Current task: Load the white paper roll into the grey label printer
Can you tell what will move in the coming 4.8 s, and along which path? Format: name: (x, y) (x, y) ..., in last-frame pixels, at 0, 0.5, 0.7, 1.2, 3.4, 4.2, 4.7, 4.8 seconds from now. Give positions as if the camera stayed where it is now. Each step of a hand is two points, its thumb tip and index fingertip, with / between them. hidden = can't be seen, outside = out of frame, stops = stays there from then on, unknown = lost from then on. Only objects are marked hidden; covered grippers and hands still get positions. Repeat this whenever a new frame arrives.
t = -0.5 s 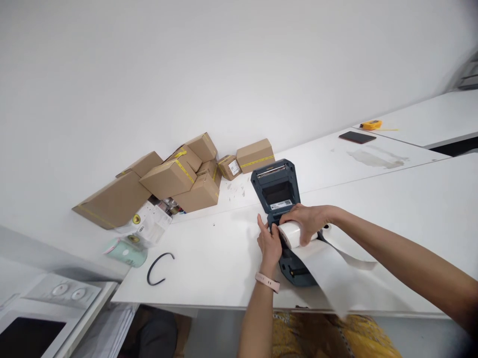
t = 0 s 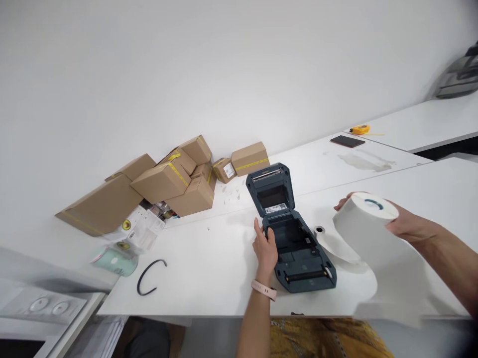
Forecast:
large white paper roll: (364, 221) (335, 216) (325, 215) stops
small white paper roll: (320, 234) (320, 234) (320, 234) (320, 233) hidden (294, 243) stops
left hand: (268, 228)/(257, 219) (268, 229)/(257, 219) (268, 228)/(257, 219) (268, 228)/(258, 219) (276, 226)/(262, 218) (298, 255)/(298, 254) (309, 277)/(309, 284) (309, 278)/(310, 285)
right hand: (338, 219)/(330, 202) (333, 212)/(325, 199) (329, 215)/(317, 202) (326, 229)/(313, 227) unknown

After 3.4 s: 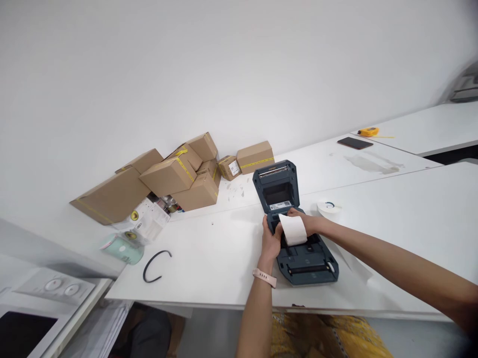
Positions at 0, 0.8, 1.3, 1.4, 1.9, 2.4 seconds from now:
left hand: (280, 222)/(266, 214) (302, 249)/(302, 248) (312, 269)/(312, 277) (311, 271)/(313, 277) (306, 287)/(319, 288) (308, 293)/(321, 294)

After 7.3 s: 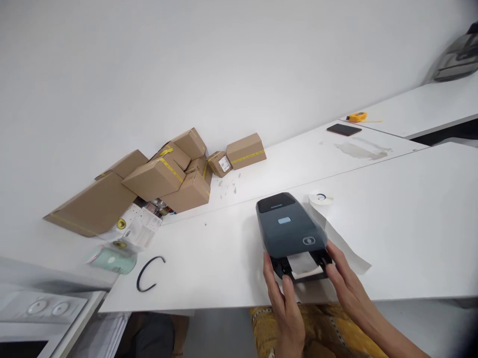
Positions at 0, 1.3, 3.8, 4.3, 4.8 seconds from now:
grey label printer: (291, 234) (282, 220) (283, 222) (281, 221) (279, 220)
large white paper roll: (320, 205) (320, 205) (317, 203) (285, 224) (284, 227)
small white paper roll: hidden (286, 236) (342, 224) stops
left hand: (280, 275)/(266, 257) (273, 222)/(258, 212) (268, 224)/(258, 213) (267, 225)/(270, 217) (265, 224)/(269, 218)
right hand: (327, 260)/(321, 236) (279, 218)/(278, 224) (322, 206)/(322, 203) (297, 237)/(276, 222) (296, 237)/(276, 223)

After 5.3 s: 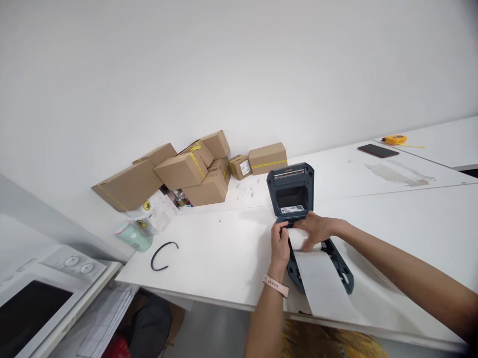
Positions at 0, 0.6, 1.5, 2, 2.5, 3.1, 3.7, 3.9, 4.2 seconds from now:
grey label printer: (301, 228) (302, 230) (315, 244) (313, 245) (312, 249) stops
left hand: (284, 228)/(288, 224) (293, 233)/(289, 224) (316, 297)/(326, 313) (325, 298)/(327, 319) (292, 286)/(287, 280) (298, 256)/(275, 243) (288, 287)/(290, 290) (315, 304)/(326, 323) (332, 291)/(342, 314)
right hand: (306, 252)/(292, 233) (307, 181)/(301, 184) (349, 260)/(326, 244) (343, 267)/(330, 260) (338, 265)/(338, 245) (340, 266)/(336, 246) (361, 272)/(337, 246) (354, 280)/(337, 246) (358, 278)/(338, 246)

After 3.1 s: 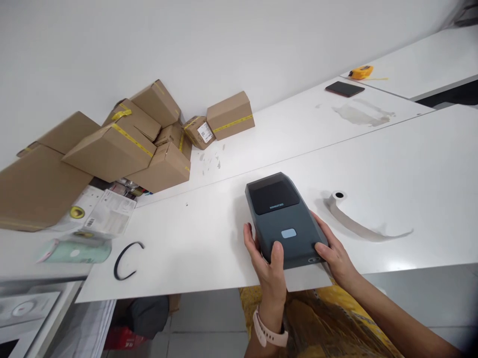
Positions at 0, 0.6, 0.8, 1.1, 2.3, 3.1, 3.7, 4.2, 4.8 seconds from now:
grey label printer: (285, 223) (285, 224) (285, 223) (285, 225) (284, 224) (285, 223) (286, 226) (284, 225) (279, 212)
left hand: (271, 241)/(246, 226) (263, 279)/(266, 273) (292, 289)/(302, 295) (309, 273)/(318, 286) (279, 229)/(245, 213) (281, 233)/(248, 213) (264, 261)/(254, 240) (263, 264)/(253, 240) (256, 218)/(242, 206)
right hand: (315, 239)/(308, 213) (337, 243)/(310, 214) (330, 254)/(309, 213) (335, 251)/(311, 214) (291, 228)/(300, 196) (292, 226)/(300, 194) (328, 243)/(316, 220) (325, 246)/(317, 217) (304, 144)/(276, 139)

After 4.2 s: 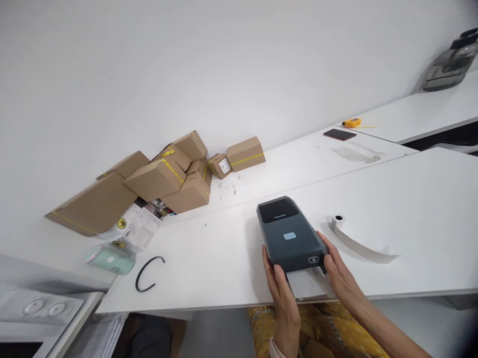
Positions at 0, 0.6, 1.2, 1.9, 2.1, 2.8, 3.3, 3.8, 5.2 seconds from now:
grey label printer: (290, 237) (284, 224) (282, 221) stops
large white paper roll: hidden (283, 228) (283, 228) (282, 228) (282, 229) (299, 220) (320, 211) (310, 209) (306, 210)
small white paper roll: (338, 222) (338, 222) (338, 222) (338, 222) (338, 222) (338, 222) (338, 222) (338, 222) (318, 230)
left hand: (272, 268)/(264, 252) (266, 231)/(255, 222) (270, 232)/(256, 221) (265, 225)/(255, 213) (265, 225)/(260, 213) (262, 221)/(268, 219) stops
right hand: (324, 254)/(317, 232) (294, 173)/(278, 171) (289, 173)/(284, 172) (285, 240)/(275, 222) (286, 241)/(278, 225) (308, 230)/(286, 219) (326, 217)/(308, 198) (314, 216)/(301, 199) (323, 237)/(306, 232)

